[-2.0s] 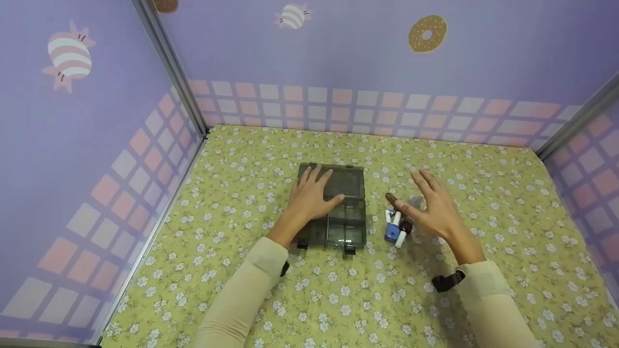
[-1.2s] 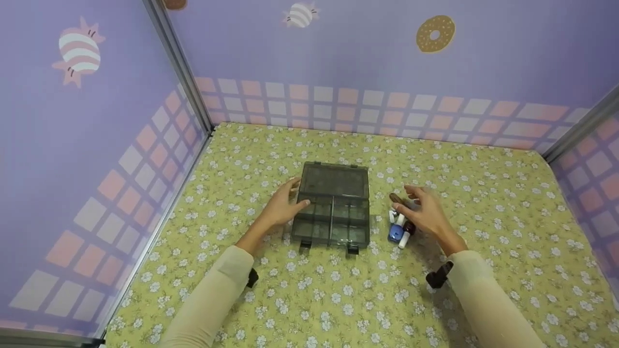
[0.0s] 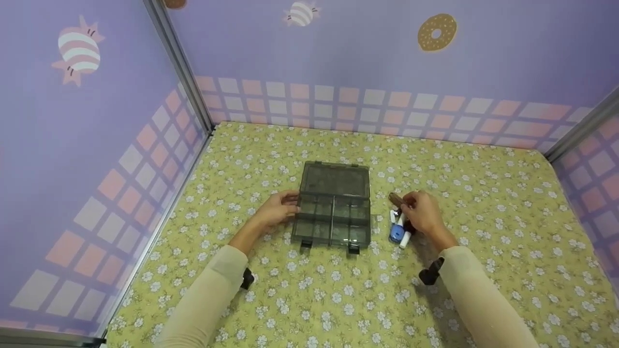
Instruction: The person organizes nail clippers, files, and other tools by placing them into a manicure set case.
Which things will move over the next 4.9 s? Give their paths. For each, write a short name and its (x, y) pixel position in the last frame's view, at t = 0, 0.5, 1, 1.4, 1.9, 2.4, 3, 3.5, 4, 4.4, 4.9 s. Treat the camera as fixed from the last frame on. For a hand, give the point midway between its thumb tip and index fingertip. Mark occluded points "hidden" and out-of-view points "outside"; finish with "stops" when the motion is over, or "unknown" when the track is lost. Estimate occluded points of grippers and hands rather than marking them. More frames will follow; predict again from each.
large nail clipper: (399, 202) (379, 196) (348, 203) (345, 205) (346, 210) (351, 214) stops
small nail clipper: hidden hidden hidden hidden hidden hidden (401, 209) (401, 211) (397, 209) (387, 201) (357, 199)
right hand: (398, 199) (378, 195) (348, 202) (345, 204) (347, 204) (378, 198) (397, 201) (394, 207) (393, 208) (382, 200) (354, 199)

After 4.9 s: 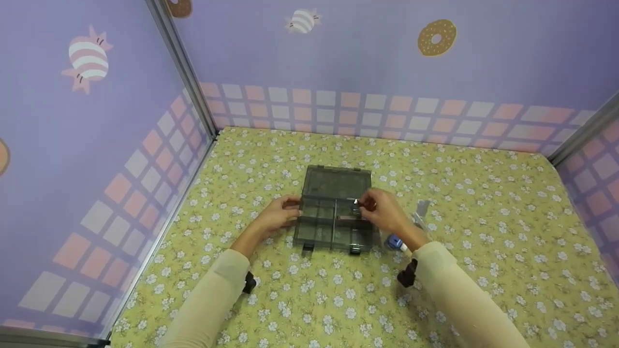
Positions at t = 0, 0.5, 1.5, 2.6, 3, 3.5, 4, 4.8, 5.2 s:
blue nail polish bottle: (395, 241) (395, 241) (395, 241) (397, 239) (398, 240) (393, 231) (369, 225) (344, 230) (345, 231)
right hand: (356, 202) (348, 203) (381, 202) (392, 237) (390, 238) (384, 230) (364, 225) (338, 228) (340, 229)

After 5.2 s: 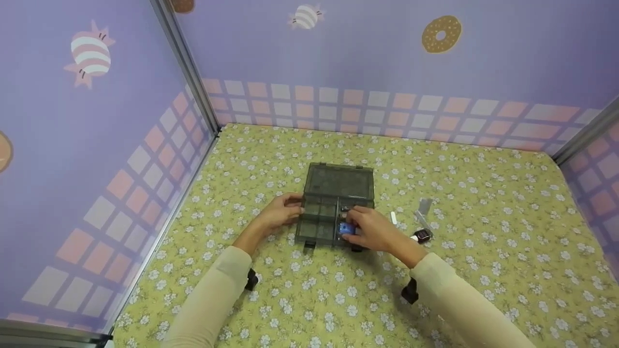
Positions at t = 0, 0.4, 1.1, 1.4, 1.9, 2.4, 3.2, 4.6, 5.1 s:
dark red nail polish bottle: (421, 236) (421, 236) (421, 236) (415, 237) (415, 237) (395, 225) (359, 224) (354, 230) (354, 230)
right hand: (342, 227) (362, 220) (403, 226) (410, 235) (408, 233) (387, 224) (354, 222) (389, 218) (392, 218)

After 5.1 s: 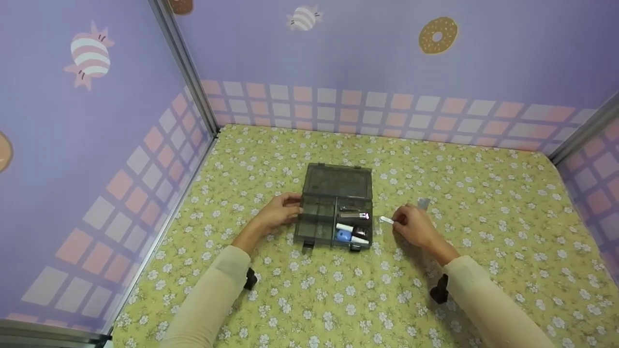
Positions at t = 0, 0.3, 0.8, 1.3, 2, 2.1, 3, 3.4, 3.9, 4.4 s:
white-handled nail tool: (388, 220) (388, 221) (390, 216) (376, 204) (329, 216) (324, 218) (309, 233) stops
right hand: (390, 218) (391, 218) (391, 215) (377, 206) (332, 214) (327, 215) (315, 219) (348, 213) (390, 211) (414, 211)

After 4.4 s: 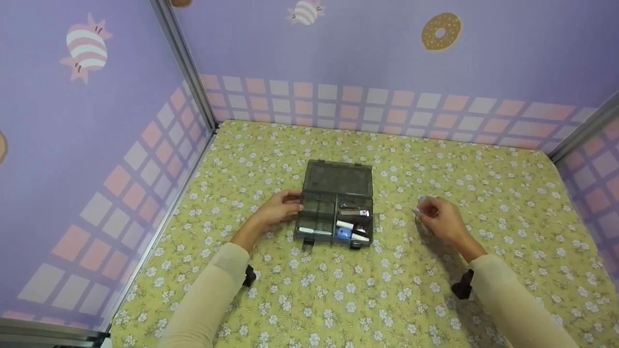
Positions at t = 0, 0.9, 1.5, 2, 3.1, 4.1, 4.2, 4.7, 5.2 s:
slim metal tweezers: (418, 215) (418, 219) (417, 221) (382, 202) (320, 198) (317, 210) stops
right hand: (414, 209) (417, 216) (412, 219) (381, 200) (320, 193) (341, 195) (351, 195) (398, 195) (419, 200)

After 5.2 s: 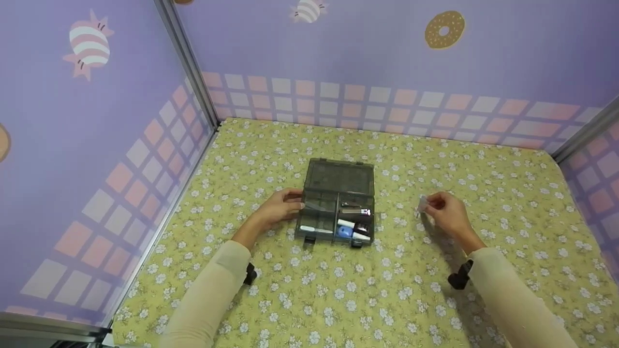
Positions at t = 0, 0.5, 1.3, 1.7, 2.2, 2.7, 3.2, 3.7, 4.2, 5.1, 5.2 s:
thin metal manicure tool: (423, 206) (423, 206) (422, 205) (422, 206) (419, 208) (404, 200) (367, 196) (338, 195) (323, 195) (321, 205) (321, 205)
flat gray nail file: (423, 203) (423, 203) (420, 202) (414, 203) (406, 202) stops
right hand: (421, 199) (421, 201) (423, 200) (421, 204) (418, 207) (402, 198) (372, 193) (341, 192) (324, 192) (340, 191) (350, 191)

